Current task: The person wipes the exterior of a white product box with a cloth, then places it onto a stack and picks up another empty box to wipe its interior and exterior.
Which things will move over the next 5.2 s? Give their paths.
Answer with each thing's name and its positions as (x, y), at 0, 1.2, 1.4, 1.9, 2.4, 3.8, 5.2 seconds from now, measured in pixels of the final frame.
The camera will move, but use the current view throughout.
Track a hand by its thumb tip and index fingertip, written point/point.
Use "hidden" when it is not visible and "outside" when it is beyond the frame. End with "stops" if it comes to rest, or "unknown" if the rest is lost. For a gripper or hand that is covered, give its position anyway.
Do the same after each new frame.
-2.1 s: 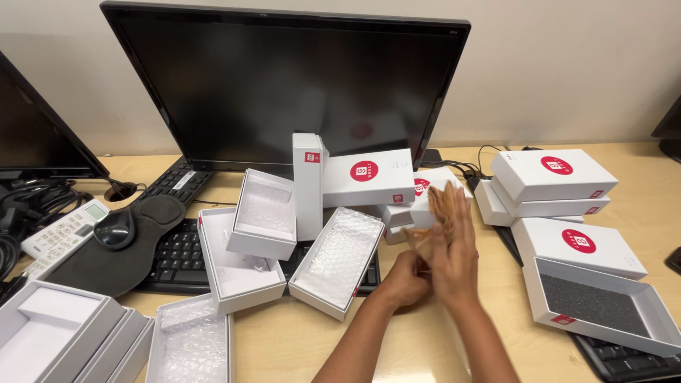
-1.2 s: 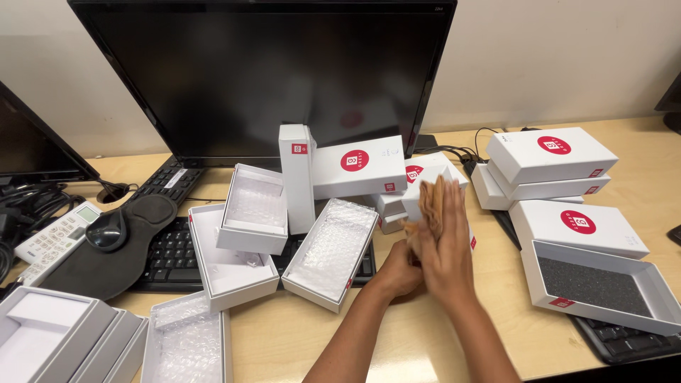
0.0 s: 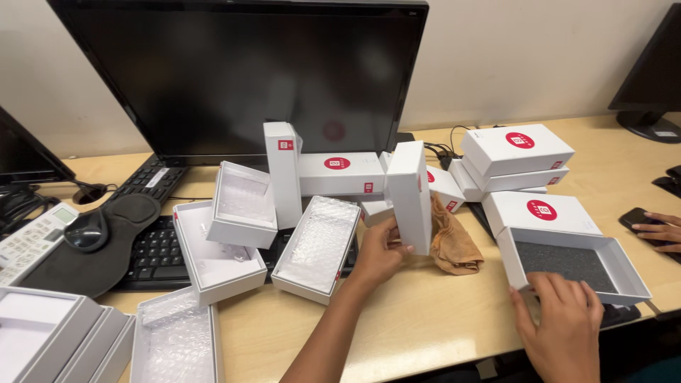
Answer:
white box base with red tabs: (411, 197) (463, 233) (462, 237) (462, 238) (459, 240) (457, 232) (453, 226)
white foam-lined box lid with red logo: (570, 267) (425, 276) (430, 283) (446, 287) (450, 289) (452, 288) (448, 285)
left hand: (412, 248)/(411, 218) (432, 223)/(433, 211) (439, 226)/(431, 214) (455, 235)/(427, 234) (454, 229)/(424, 235) (455, 209)/(429, 195) (449, 235)/(424, 212)
right hand: (512, 294)/(527, 277) (483, 228)/(490, 226) (473, 230)/(492, 233) (483, 227)/(488, 238) (482, 227)/(484, 229) (475, 215)/(474, 204) (450, 240)/(468, 217)

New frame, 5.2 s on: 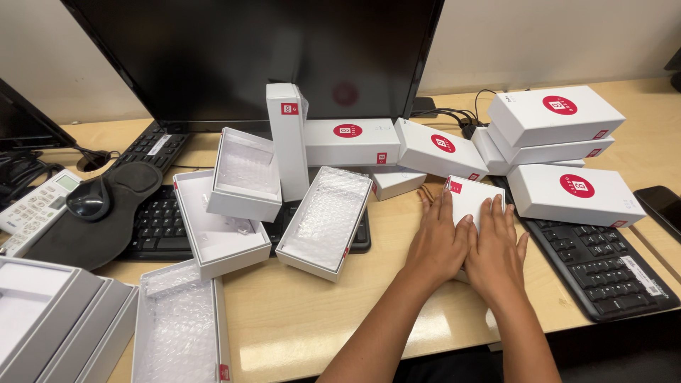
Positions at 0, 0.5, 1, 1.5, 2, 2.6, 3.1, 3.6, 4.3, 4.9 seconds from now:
white foam-lined box lid with red logo: (464, 272) (524, 204) (447, 216) (575, 191) (579, 183) (586, 190) stops
white box base with bubble wrap: (326, 218) (326, 218) (326, 218) (326, 218) (326, 218) (326, 218) (326, 218) (322, 231) (335, 235) (341, 227)
white foam-lined box lid with red logo: (310, 267) (310, 267) (310, 267) (310, 267) (310, 267) (310, 267) (310, 267) (327, 271) (334, 280) (324, 262)
left hand: (468, 219)/(441, 193) (479, 203)/(441, 179) (440, 183)/(439, 183) (535, 212)/(480, 174) (534, 208)/(513, 173) (451, 233)/(445, 187) (365, 301)/(360, 250) (335, 304)/(350, 248) (340, 282)/(283, 220) (348, 274)/(274, 207)
right hand: (469, 224)/(489, 199) (486, 216)/(522, 187) (461, 241)/(454, 212) (604, 229)/(601, 207) (591, 220)/(599, 189) (459, 234)/(464, 209) (453, 248)/(463, 241) (451, 253)/(463, 245) (368, 269)/(350, 263) (365, 253)/(360, 244)

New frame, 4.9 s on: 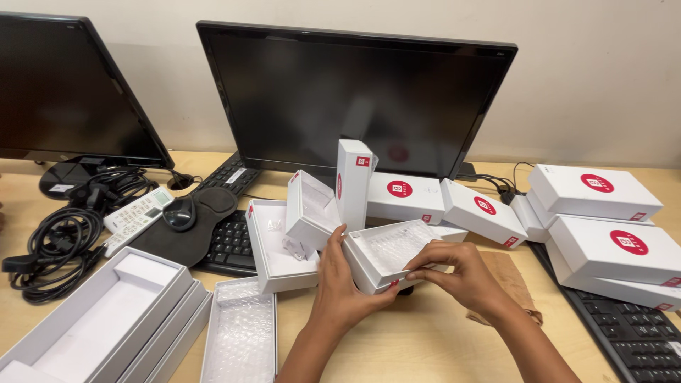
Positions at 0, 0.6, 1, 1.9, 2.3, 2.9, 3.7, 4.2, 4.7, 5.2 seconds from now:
tan cleaning cloth: (507, 283) (507, 283) (507, 283) (507, 283) (519, 295) (490, 245) (481, 265) (508, 262) (519, 248) (510, 255)
white box base with bubble wrap: (394, 250) (403, 242) (458, 210) (527, 265) (492, 265) (497, 234) (518, 261) (477, 276) (471, 281) (468, 278)
white foam-lined box lid with red logo: (375, 279) (389, 272) (373, 247) (383, 257) stops
left hand: (396, 292)/(340, 225) (405, 282)/(354, 223) (383, 268)/(323, 218) (515, 287)/(486, 261) (479, 288)/(451, 264) (466, 283)/(460, 265) (469, 300)/(467, 291) (465, 307)/(474, 287) stops
right hand: (413, 276)/(408, 268) (408, 267)/(400, 254) (474, 229)/(463, 218) (583, 282)/(583, 278) (507, 313)/(519, 306) (451, 274)/(470, 246) (463, 284)/(471, 272) (489, 277)/(493, 255) (504, 254)/(514, 233) (505, 270)/(494, 246)

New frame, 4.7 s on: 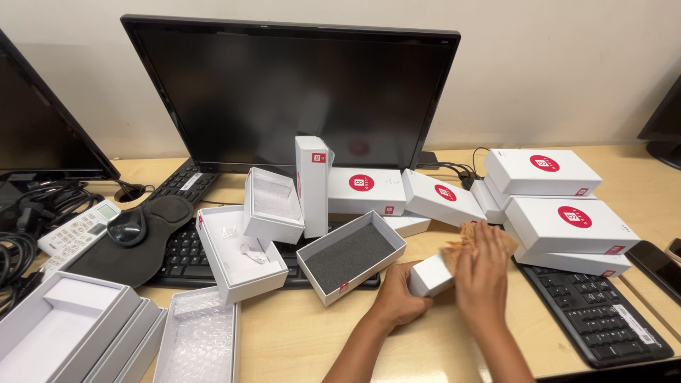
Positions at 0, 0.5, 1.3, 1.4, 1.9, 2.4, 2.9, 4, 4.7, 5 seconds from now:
tan cleaning cloth: (476, 240) (467, 248) (465, 237) (473, 242) (447, 215) (430, 228) (410, 231) (468, 226) (441, 256) (450, 257)
white box base with bubble wrap: (438, 272) (436, 270) (440, 270) (442, 268) (455, 264) (437, 265) hidden (441, 262) (461, 264) (476, 263)
left hand: (431, 300)/(438, 275) (435, 301)/(440, 275) (430, 302)/(434, 278) (430, 302)/(434, 278) (444, 302)/(437, 253) (435, 297)/(433, 266) (438, 291)/(433, 266) (437, 301)/(436, 268) (439, 288)/(429, 248) (439, 286)/(426, 250)
right hand: (467, 244)/(476, 222) (468, 260)/(457, 237) (481, 234)/(478, 222) (491, 229)/(484, 224) (449, 202)/(457, 199) (458, 204)/(451, 204) (427, 239)/(444, 214) (484, 206)/(471, 216) (438, 237)/(444, 241) (448, 270)/(444, 247)

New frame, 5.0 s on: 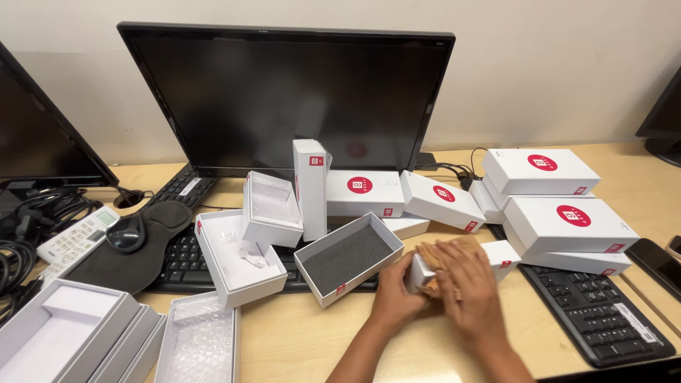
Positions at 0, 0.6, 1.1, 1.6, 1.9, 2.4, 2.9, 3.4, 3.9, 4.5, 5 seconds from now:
tan cleaning cloth: (443, 260) (448, 257) (466, 254) (490, 263) (506, 261) (442, 235) (471, 229) (466, 229) (490, 239) (426, 250) (477, 248)
white box base with bubble wrap: (473, 263) (478, 259) (448, 263) (454, 265) (459, 264) (439, 271) (448, 254) (443, 266) (461, 254) (456, 275) (447, 265)
left hand: (436, 286)/(424, 250) (436, 283)/(426, 263) (445, 292)/(432, 254) (443, 296)/(431, 265) (446, 297)/(437, 264) (450, 285)/(433, 246) (447, 285)/(431, 230) (443, 284)/(430, 236) (449, 285)/(432, 240) (442, 278)/(410, 236) (437, 269)/(415, 231)
right hand: (445, 270)/(442, 247) (434, 277)/(429, 251) (461, 262)/(461, 239) (503, 244)/(505, 232) (516, 218)/(502, 219) (432, 232)/(445, 222) (482, 219)/(484, 199) (438, 255)/(431, 227) (523, 221)/(493, 211) (414, 235)/(423, 239) (475, 244)/(506, 230)

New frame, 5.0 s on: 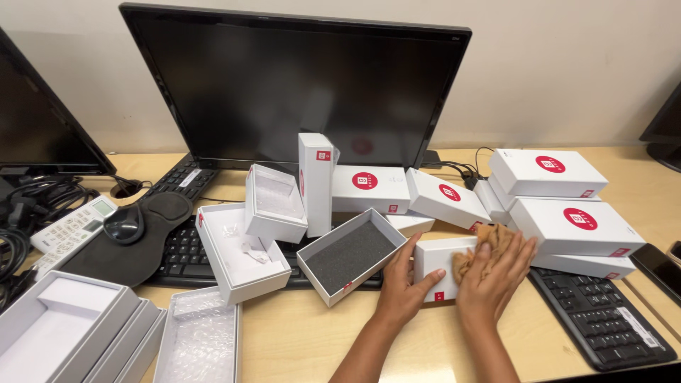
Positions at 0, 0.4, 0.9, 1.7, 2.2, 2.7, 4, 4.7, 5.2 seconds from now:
tan cleaning cloth: (482, 249) (457, 265) (423, 266) (466, 245) (447, 271) (450, 308) (631, 288) (395, 252) (412, 246)
white box base with bubble wrap: (451, 266) (449, 257) (472, 252) (448, 260) (464, 239) (458, 247) (585, 293) stops
left hand: (441, 269)/(419, 231) (429, 260)/(415, 230) (414, 257)/(420, 231) (426, 257)/(430, 243) (432, 263)/(432, 242) (437, 272)/(433, 249) (436, 264)/(431, 254) (427, 265)/(428, 259) (434, 266)/(434, 263)
right hand: (481, 245)/(513, 231) (462, 252)/(482, 223) (427, 275)/(436, 235) (468, 233)/(480, 208) (448, 265)/(482, 252) (444, 306)/(476, 259) (631, 273)/(641, 262) (410, 247)/(386, 248) (431, 246)/(407, 236)

